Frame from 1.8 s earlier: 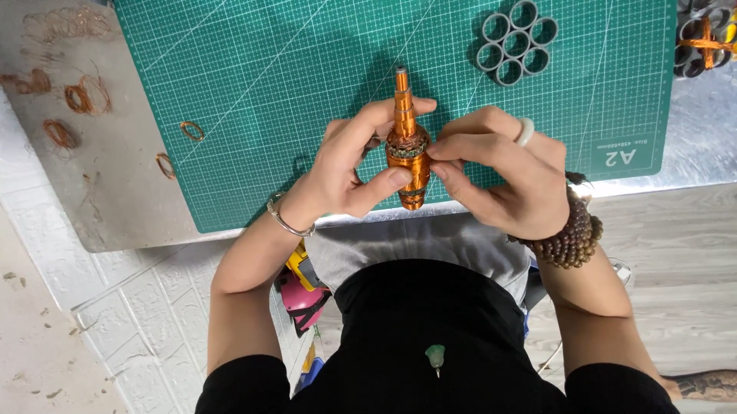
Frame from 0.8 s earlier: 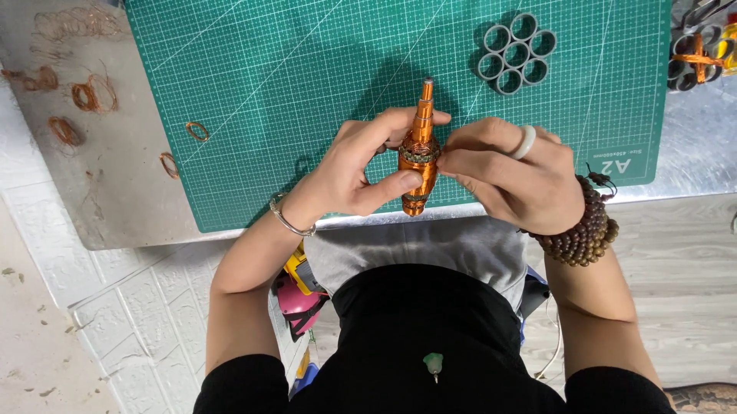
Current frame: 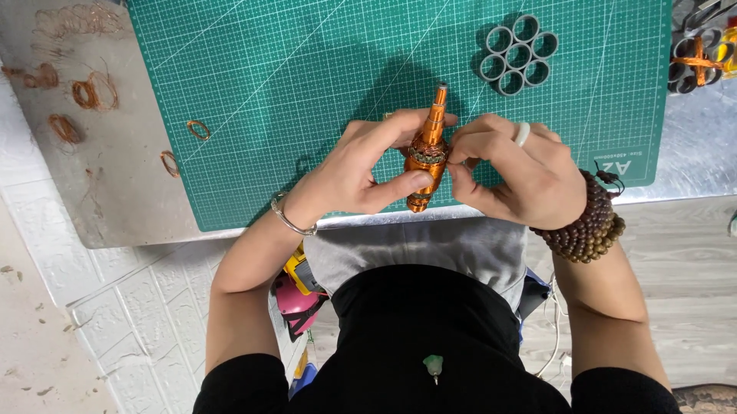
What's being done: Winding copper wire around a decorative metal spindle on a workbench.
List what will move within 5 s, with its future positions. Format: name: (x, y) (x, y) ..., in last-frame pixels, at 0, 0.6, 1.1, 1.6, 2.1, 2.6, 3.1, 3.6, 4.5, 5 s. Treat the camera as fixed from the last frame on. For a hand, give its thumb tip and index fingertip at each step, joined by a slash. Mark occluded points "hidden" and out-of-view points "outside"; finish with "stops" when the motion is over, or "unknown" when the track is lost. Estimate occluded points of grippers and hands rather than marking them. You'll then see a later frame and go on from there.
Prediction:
copper-wound metal spindle: (427, 158) (426, 155) (416, 146) (422, 139) (404, 109) (402, 102) (407, 96) (386, 73) (399, 77) (335, 32)
left hand: (433, 176)/(445, 118) (432, 174)/(451, 120) (418, 161)/(444, 113) (426, 148)/(449, 111) (399, 106)/(434, 63) (388, 81)/(430, 62) (390, 96)/(424, 52) (370, 66)/(395, 21) (389, 66)/(416, 39) (325, 27)/outside
right hand: (453, 157)/(459, 152) (443, 170)/(456, 148) (476, 134)/(479, 130) (453, 133)/(457, 135) (498, 74)/(493, 68) (423, 94)/(414, 97) (439, 80)/(434, 88) (483, 38)/(480, 31) (420, 7)/(426, 31) (411, 4)/(410, 2)

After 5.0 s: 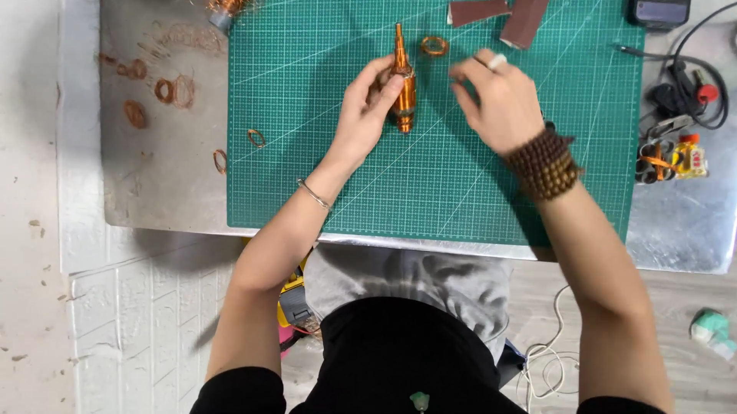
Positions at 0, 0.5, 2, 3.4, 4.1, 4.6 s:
copper-wound metal spindle: (403, 87) (408, 96) (446, 100) (431, 108) (439, 111) (443, 107)
left hand: (399, 82)/(406, 63) (401, 92)/(405, 78) (422, 104)/(436, 78) (426, 120)/(430, 90) (434, 126)/(439, 101) (434, 120)/(444, 89)
right hand: (458, 82)/(458, 80) (438, 87)/(434, 78) (462, 97)/(418, 125) (438, 122)/(427, 111) (443, 115)/(426, 94) (448, 115)/(435, 92)

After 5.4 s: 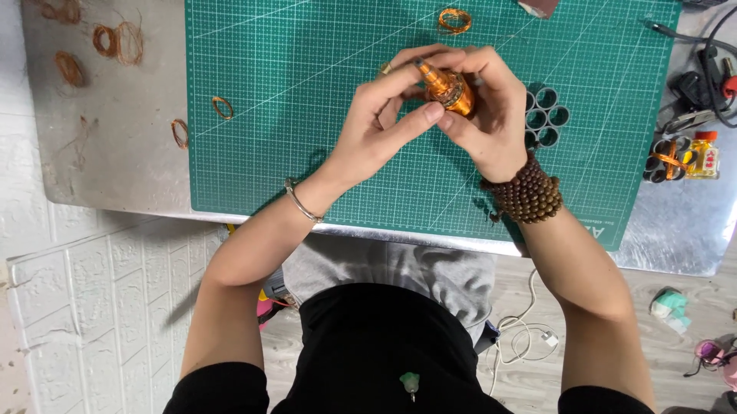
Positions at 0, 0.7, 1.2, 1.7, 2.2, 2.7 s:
copper-wound metal spindle: (449, 91) (443, 101) (440, 102) (438, 98) (445, 86) (426, 98)
left hand: (442, 108)/(457, 60) (430, 122)/(434, 78) (435, 128)/(434, 80) (435, 121)/(440, 75) (432, 117)/(434, 66) (422, 122)/(430, 84)
right hand: (437, 111)/(442, 73) (432, 120)/(450, 77) (433, 125)/(447, 80) (432, 130)/(450, 80) (459, 88)/(454, 73) (445, 85)/(441, 80)

